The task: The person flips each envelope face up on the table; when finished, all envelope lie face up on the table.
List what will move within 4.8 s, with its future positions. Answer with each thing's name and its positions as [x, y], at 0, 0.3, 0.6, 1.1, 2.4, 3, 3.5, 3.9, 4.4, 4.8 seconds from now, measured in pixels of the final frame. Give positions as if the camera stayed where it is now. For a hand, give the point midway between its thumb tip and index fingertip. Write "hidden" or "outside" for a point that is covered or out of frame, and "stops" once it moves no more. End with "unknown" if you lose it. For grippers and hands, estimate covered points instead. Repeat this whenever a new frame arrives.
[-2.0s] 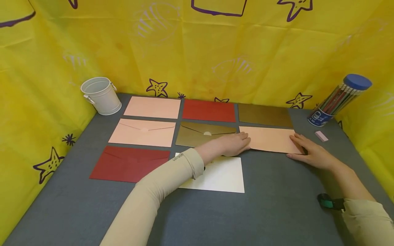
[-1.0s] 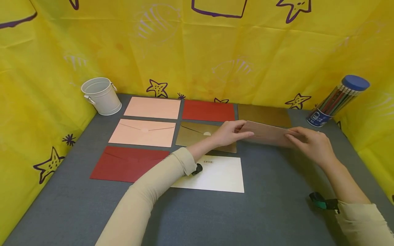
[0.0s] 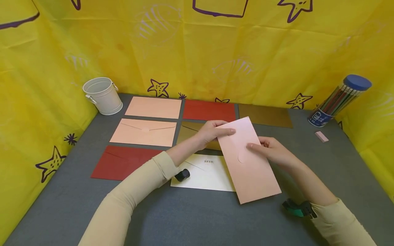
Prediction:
pink envelope: [247, 159] [242, 160] [246, 146] [253, 138] [272, 141] stops
left hand: [233, 130] [233, 130] [236, 149] [227, 144] [240, 135] [244, 143] [244, 144] [244, 147] [240, 139] [218, 134]
right hand: [246, 148] [242, 148] [252, 135] [271, 130] [299, 145] [299, 147] [299, 147] [299, 148] [292, 142] [256, 133]

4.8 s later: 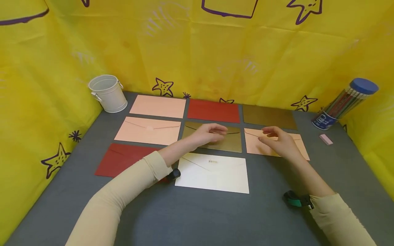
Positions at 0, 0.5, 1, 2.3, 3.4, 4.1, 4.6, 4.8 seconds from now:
pink envelope: [158, 106] [158, 106] [158, 106] [158, 106] [153, 102] [164, 99] [177, 122] [182, 134]
left hand: [223, 134] [181, 123] [145, 110] [126, 104] [127, 96] [140, 92] [166, 104] [176, 114]
right hand: [261, 134] [218, 129] [187, 120] [176, 113] [173, 108] [185, 111] [182, 128] [186, 118]

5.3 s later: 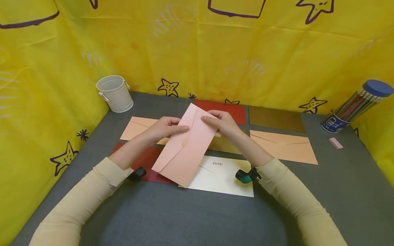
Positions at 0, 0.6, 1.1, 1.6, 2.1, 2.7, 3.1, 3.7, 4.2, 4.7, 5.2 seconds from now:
pink envelope: [186, 144] [196, 115] [180, 110] [168, 106] [162, 107] stops
left hand: [186, 128] [170, 126] [150, 115] [136, 111] [132, 110] [131, 110] [138, 108] [192, 115] [195, 114] stops
right hand: [200, 116] [220, 102] [204, 114] [190, 114] [183, 114] [190, 112] [208, 117] [235, 116] [238, 117] stops

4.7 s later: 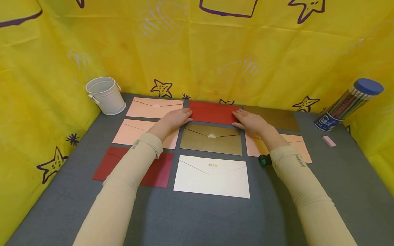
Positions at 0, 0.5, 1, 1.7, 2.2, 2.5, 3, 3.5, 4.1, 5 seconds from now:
red envelope: [213, 113] [213, 112] [212, 112] [214, 108] [209, 114] [209, 137] [218, 154] [224, 122] [216, 114] [211, 112]
left hand: [189, 116] [190, 116] [189, 115] [187, 101] [184, 96] [193, 107] [208, 119] [205, 133] [184, 111] [183, 115]
right hand: [232, 119] [232, 120] [233, 118] [235, 109] [230, 116] [218, 133] [210, 131] [237, 106] [240, 112] [234, 117]

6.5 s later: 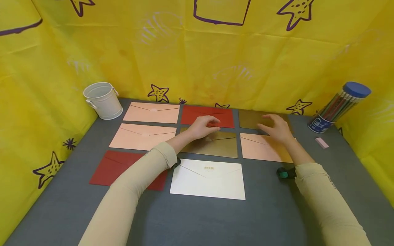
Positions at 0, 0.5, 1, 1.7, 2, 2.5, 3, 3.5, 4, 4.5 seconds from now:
gold envelope: [263, 120] [263, 120] [263, 120] [264, 119] [264, 117] [263, 115] [246, 130] [244, 153] [252, 123] [258, 118]
left hand: [218, 125] [236, 126] [243, 127] [242, 126] [242, 120] [238, 102] [230, 103] [240, 119] [237, 126] [231, 124]
right hand: [260, 120] [281, 125] [281, 126] [285, 124] [285, 122] [286, 113] [261, 132] [239, 137] [263, 111] [276, 113]

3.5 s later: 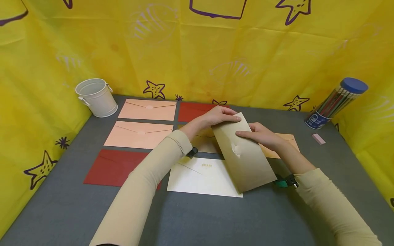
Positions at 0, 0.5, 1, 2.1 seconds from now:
gold envelope: [242, 151] [250, 121] [256, 115] [256, 116]
left hand: [238, 116] [235, 123] [228, 121] [229, 118]
right hand: [237, 134] [261, 108] [274, 110] [279, 120]

